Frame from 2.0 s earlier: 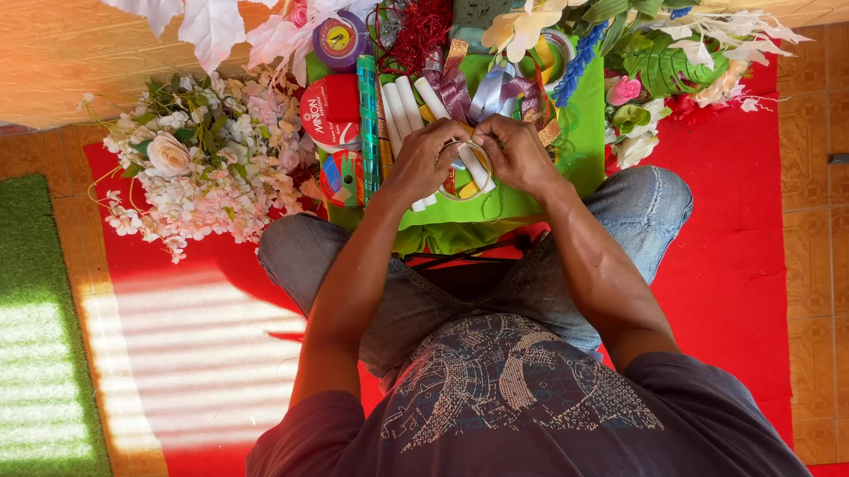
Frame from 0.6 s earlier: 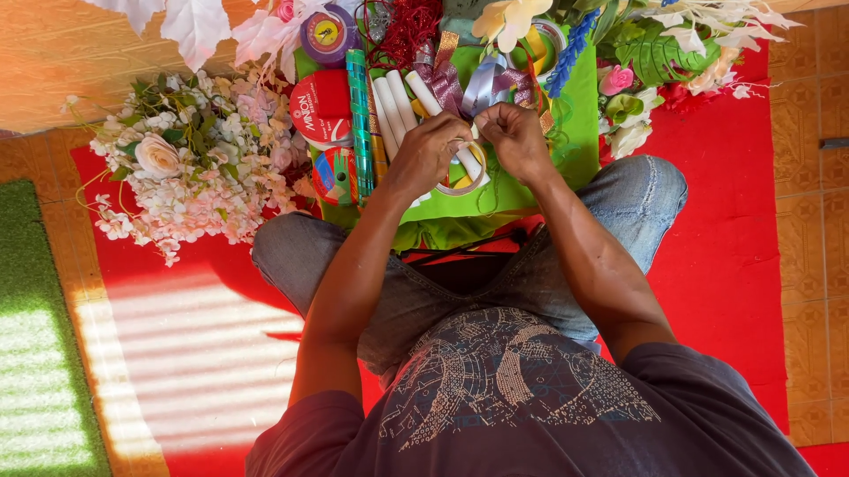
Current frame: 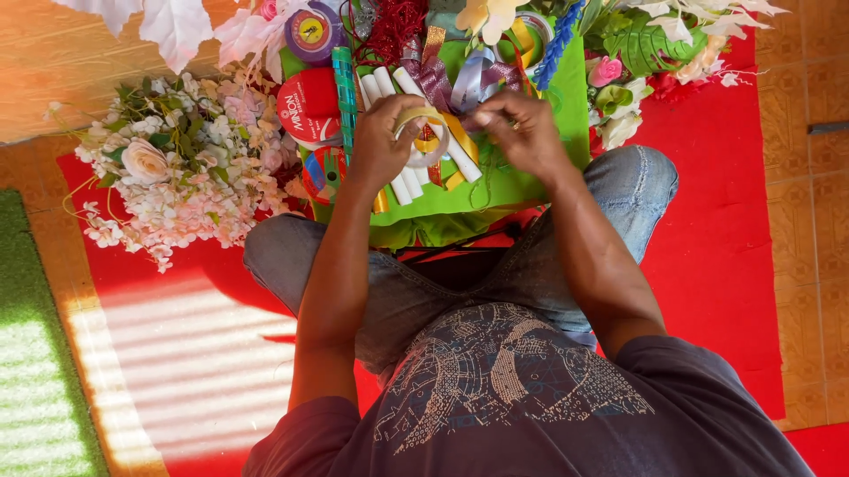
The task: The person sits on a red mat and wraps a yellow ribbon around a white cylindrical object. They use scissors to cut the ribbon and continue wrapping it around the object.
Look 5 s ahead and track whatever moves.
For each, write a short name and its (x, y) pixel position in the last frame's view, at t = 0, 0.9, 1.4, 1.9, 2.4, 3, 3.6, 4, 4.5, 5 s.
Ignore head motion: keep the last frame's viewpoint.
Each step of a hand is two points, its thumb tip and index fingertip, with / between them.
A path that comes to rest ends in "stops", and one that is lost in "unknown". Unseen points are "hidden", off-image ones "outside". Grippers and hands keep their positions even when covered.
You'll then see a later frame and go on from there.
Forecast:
roll of yellow tape: (422, 136) (390, 98) (384, 95) (411, 102) (415, 104) (429, 109) (433, 125) (426, 122) stops
black-handled scissors: hidden (488, 106) (498, 103) (497, 97) (474, 104) (482, 112) (478, 113) (457, 115) (448, 114) (454, 118)
left hand: (417, 117)/(423, 104) (374, 91)/(372, 78) (371, 90)/(361, 70) (425, 113)/(410, 86) (434, 115)/(410, 82) (454, 130)/(442, 99) (458, 128)/(443, 98) (442, 120)/(431, 93) (444, 123)/(435, 94) (424, 112)/(425, 93)
right hand: (476, 112)/(475, 117) (492, 105)/(495, 110) (510, 97)/(504, 70) (501, 79)/(506, 75) (463, 98)/(446, 90) (446, 109)/(451, 104) (453, 107)/(457, 91) (468, 100)/(446, 95) (456, 119)/(432, 104) (460, 119)/(440, 108)

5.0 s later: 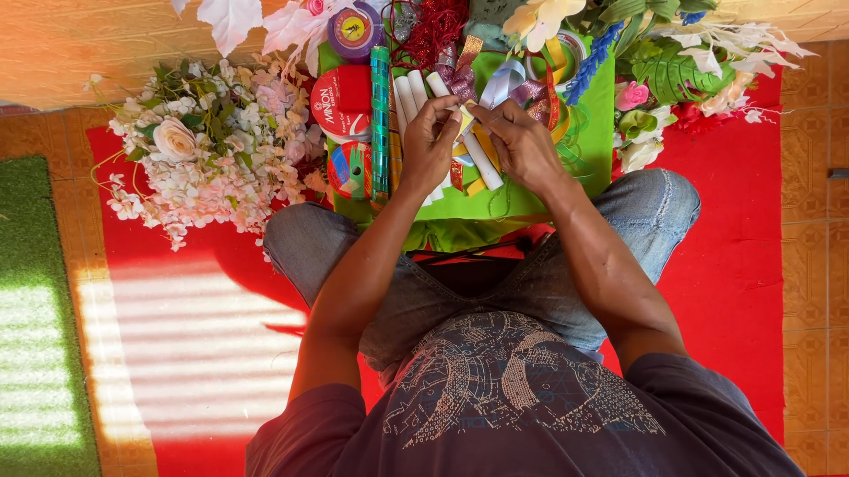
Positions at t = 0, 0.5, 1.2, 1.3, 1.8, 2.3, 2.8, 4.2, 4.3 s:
roll of yellow tape: (455, 127) (443, 127) (444, 126) (442, 123) (440, 125) (427, 115) (431, 121) (447, 131) (448, 132)
small piece of yellow tape: hidden hidden hidden hidden hidden (452, 91) (455, 96) (470, 112) (469, 113)
left hand: (456, 116)/(458, 98) (449, 111)/(441, 94) (454, 111)/(446, 102) (452, 109)/(444, 102) (456, 112)/(444, 107) (441, 104)/(430, 100) (444, 106)/(438, 102) (462, 118)/(456, 117) (462, 118)/(455, 116)
right hand: (491, 126)/(473, 113) (477, 133)/(463, 113) (476, 138)/(474, 105) (473, 137)/(473, 106) (474, 132)/(472, 101) (496, 123)/(508, 101) (505, 123)/(508, 117) (480, 124)/(477, 124) (478, 126)/(477, 126)

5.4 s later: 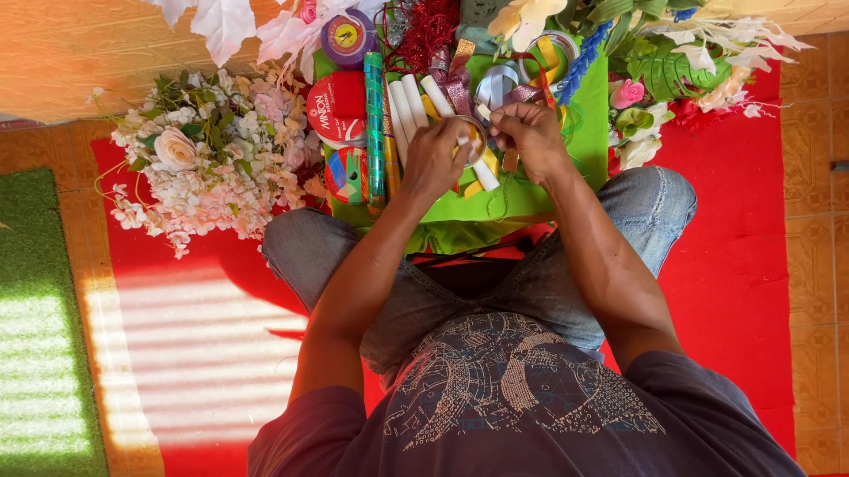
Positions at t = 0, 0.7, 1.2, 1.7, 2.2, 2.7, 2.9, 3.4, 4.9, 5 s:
black-handled scissors: hidden hidden hidden (505, 120) (507, 118) (482, 160) (484, 160) (483, 157) (473, 149) (473, 149)
small piece of yellow tape: (484, 113) (477, 127) (449, 107) (439, 107) (434, 112) (450, 126) (450, 125) (445, 127) (449, 118) (447, 119)
left hand: (470, 146)/(467, 134) (466, 123)/(470, 121) (444, 117)/(444, 111) (439, 107)/(445, 109) (420, 101)/(441, 118) (427, 104)/(446, 130) (427, 105)/(446, 133) (432, 105)/(447, 133) (446, 117)/(446, 133) (447, 119)/(446, 133)
right hand: (495, 117)/(491, 120) (487, 131)/(484, 132) (517, 113)/(516, 112) (514, 135)/(516, 124) (505, 114)/(497, 117) (476, 159)/(458, 124) (479, 157)/(460, 120) (480, 156)/(458, 125) (472, 143)/(447, 125) (473, 145)/(447, 125)

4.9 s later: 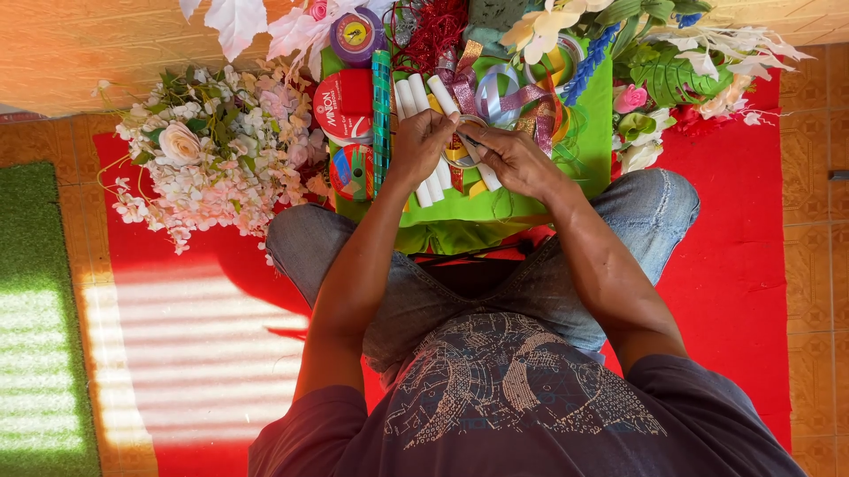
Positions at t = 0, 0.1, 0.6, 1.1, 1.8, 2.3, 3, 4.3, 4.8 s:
black-handled scissors: (480, 148) (480, 148) (481, 137) (483, 136) (489, 124) (511, 120) hidden hidden (525, 136)
small piece of yellow tape: (455, 118) (454, 119) (453, 123) (452, 127) (467, 131) (457, 122) (471, 125) (474, 126) (464, 124)
left hand: (453, 117)/(452, 133) (453, 119)/(452, 133) (455, 120)/(456, 125) (455, 121)/(453, 124) (469, 136)/(465, 132) (456, 122)/(456, 114) (470, 131)/(467, 123) (471, 131)/(468, 125) (464, 128)/(464, 127)
right hand: (479, 143)/(455, 124) (479, 144)/(455, 124) (482, 142)/(466, 109) (483, 139)/(470, 108) (486, 131)/(479, 101) (523, 132)/(520, 117) (482, 132)/(478, 133) (494, 130)/(488, 132) (595, 81)/(589, 88)

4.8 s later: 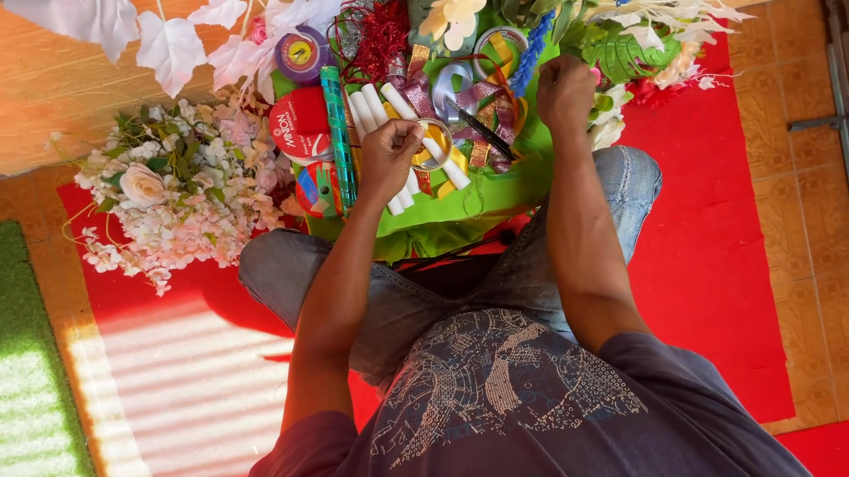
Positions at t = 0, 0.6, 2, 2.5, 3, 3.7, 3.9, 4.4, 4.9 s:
small piece of yellow tape: (422, 127) (422, 127) (423, 131) (425, 122) (440, 122) (445, 122) (445, 123) (433, 123) (430, 125)
left hand: (422, 131)/(423, 129) (421, 131)/(421, 129) (425, 134)/(425, 132) (416, 124)/(426, 124) (420, 126)/(437, 125) (423, 133)/(442, 124) (424, 133)/(442, 124) stops
right hand: (546, 67)/(543, 74) (549, 62)/(541, 65) (552, 87)/(537, 83) (529, 99)/(532, 107) (460, 121)/(455, 122) (455, 122)/(452, 126) (456, 122)/(453, 128) (496, 141)/(489, 143) (552, 53)/(549, 64)

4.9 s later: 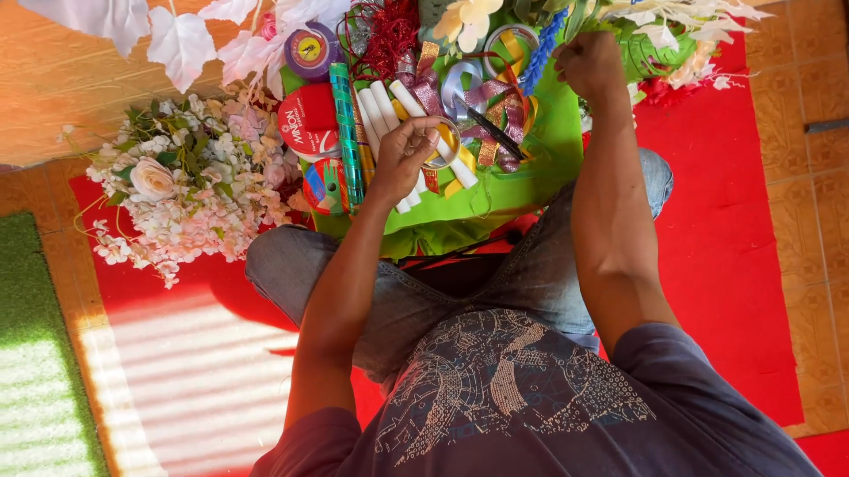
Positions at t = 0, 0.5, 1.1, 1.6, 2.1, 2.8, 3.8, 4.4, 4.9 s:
roll of yellow tape: (434, 142) (434, 142) (434, 142) (434, 142) (434, 142) (434, 142) (434, 142) (434, 132) (430, 113)
small piece of yellow tape: (436, 123) (435, 126) (430, 138) (431, 139) (430, 140) (432, 139) (392, 129) (399, 132) (389, 133)
left hand: (436, 135)/(442, 124) (439, 139)/(443, 124) (441, 141)/(443, 124) (443, 143)/(444, 126) (443, 144)/(445, 127) (445, 144)/(445, 127) (402, 127)/(399, 114) (415, 128)/(408, 116) (408, 125)/(398, 109)
right hand: (561, 51)/(559, 63) (558, 57)/(548, 68) (554, 64)/(551, 70) (559, 67)/(551, 70) (558, 66)/(552, 72) (558, 59)/(553, 69) (489, 128)/(489, 126) (459, 123)/(458, 117) (457, 109)/(458, 100)

